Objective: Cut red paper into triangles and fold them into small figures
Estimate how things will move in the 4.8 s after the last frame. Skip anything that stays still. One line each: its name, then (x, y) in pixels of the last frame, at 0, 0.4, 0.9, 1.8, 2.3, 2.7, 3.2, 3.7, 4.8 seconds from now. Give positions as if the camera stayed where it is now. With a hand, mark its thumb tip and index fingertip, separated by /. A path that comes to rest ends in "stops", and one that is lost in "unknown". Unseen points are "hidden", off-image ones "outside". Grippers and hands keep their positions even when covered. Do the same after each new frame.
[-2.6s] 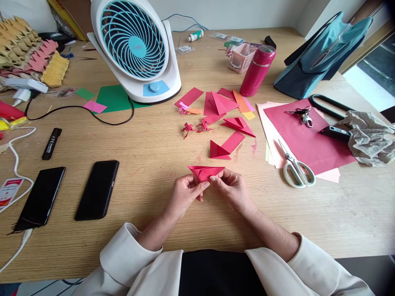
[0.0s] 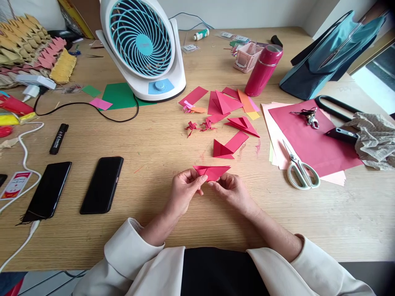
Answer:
folded red paper triangle: (212, 172) (212, 173) (214, 170) (210, 178) (209, 179) (211, 176) (205, 182) (203, 182) (205, 185)
left hand: (209, 176)/(203, 182) (204, 173)/(197, 176) (204, 171)/(202, 174) (208, 176)/(205, 179) (207, 174)/(202, 178) (205, 172)/(205, 173) (204, 173)/(200, 179) (194, 166)/(198, 175) (205, 173)/(200, 186)

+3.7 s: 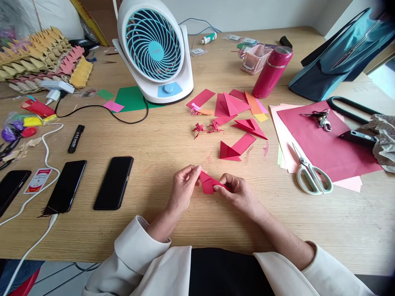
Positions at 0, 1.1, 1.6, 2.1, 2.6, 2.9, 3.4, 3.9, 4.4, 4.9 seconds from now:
folded red paper triangle: (209, 183) (211, 186) (210, 183) (200, 167) (176, 161) stops
folded red paper triangle: (228, 152) (228, 152) (228, 152) (228, 152) (228, 152) (227, 152) (217, 162) (222, 182) (223, 187) (222, 200)
left hand: (202, 167)/(205, 176) (212, 174)/(206, 187) (209, 172)/(210, 181) (199, 166)/(193, 172) (175, 156)/(174, 156) (185, 155)/(187, 150) (216, 168)/(218, 158) (216, 176)/(223, 170) (213, 177)/(222, 176) (211, 184)/(219, 192)
right hand: (214, 185)/(222, 192) (208, 195)/(224, 200) (209, 192)/(222, 198) (214, 184)/(219, 190) (235, 154)/(239, 149) (238, 154)/(239, 150) (221, 172)/(222, 177) (230, 178)/(230, 168) (230, 183)/(224, 175) (227, 195)/(223, 194)

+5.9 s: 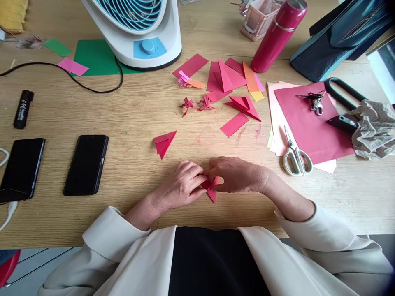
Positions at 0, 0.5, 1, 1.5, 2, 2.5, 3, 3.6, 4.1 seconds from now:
left hand: (206, 187)/(207, 183) (207, 183)/(205, 180) (197, 178)/(199, 179) (195, 176)/(194, 178) (195, 174)/(193, 176) (193, 173)/(192, 176) (194, 187)/(206, 179) (194, 192)/(205, 183) (195, 193)/(205, 184)
right hand: (214, 186)/(218, 189) (219, 182)/(223, 183) (209, 183)/(220, 180) (210, 181)/(221, 180) (212, 177)/(222, 181) stops

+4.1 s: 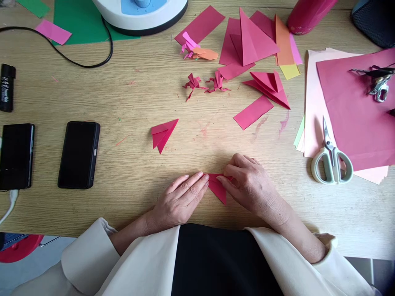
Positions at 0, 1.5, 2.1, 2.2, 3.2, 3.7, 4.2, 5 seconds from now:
folded red paper triangle: (216, 186) (216, 186) (220, 182) (220, 182) (220, 185) (239, 179) (244, 160) (239, 166)
left hand: (197, 197)/(210, 185) (205, 199)/(208, 178) (207, 200)/(210, 180) (207, 200)/(210, 181) (212, 191)/(213, 178) (231, 185)/(226, 179) (235, 170)/(226, 165) (235, 168)/(224, 175)
right hand: (221, 175)/(230, 183) (225, 175)/(229, 179) (218, 200)/(211, 183) (218, 199)/(211, 181) (231, 202)/(225, 183) (238, 193)/(240, 182) (239, 167)/(238, 171) (237, 170)/(239, 172)

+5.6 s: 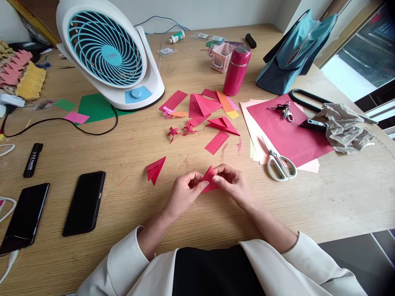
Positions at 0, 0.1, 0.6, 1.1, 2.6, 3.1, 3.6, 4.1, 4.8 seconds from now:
left hand: (209, 181)/(205, 186) (208, 180)/(205, 184) (208, 183)/(206, 186) (208, 184)/(203, 190) (210, 182)/(207, 186) (207, 180)/(205, 186) (207, 181)/(205, 186) (206, 179)/(206, 186) (200, 177)/(209, 179)
right hand: (214, 176)/(215, 175) (208, 182)/(212, 182) (211, 179)/(215, 181) (203, 188)/(212, 186) (203, 189)/(209, 192) (201, 190)/(206, 196) (202, 191)/(205, 197) (202, 192)/(205, 197) (204, 188)/(208, 196)

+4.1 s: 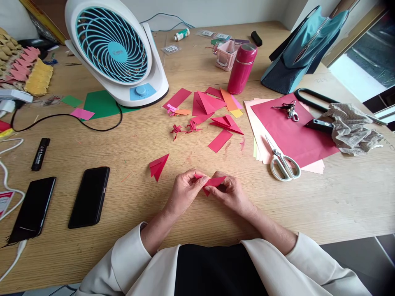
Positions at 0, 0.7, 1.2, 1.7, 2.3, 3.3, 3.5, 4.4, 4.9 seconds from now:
folded red paper triangle: (211, 182) (211, 183) (212, 181) (215, 173) (215, 173) (215, 172) (213, 175) (206, 180) (205, 180)
left hand: (209, 177)/(208, 184) (203, 174)/(212, 177) (212, 179)/(209, 181) (209, 175)/(206, 181) (205, 175)/(204, 177) (200, 170)/(199, 173) (199, 171)/(197, 175) (193, 176)/(192, 181) (194, 175)/(191, 181)
right hand: (205, 190)/(208, 194) (206, 186)/(210, 193) (205, 186)/(210, 194) (211, 179)/(212, 185) (219, 171)/(222, 178) (221, 168)/(225, 178) (218, 170)/(222, 179) (210, 190)/(205, 177) (212, 192)/(209, 177)

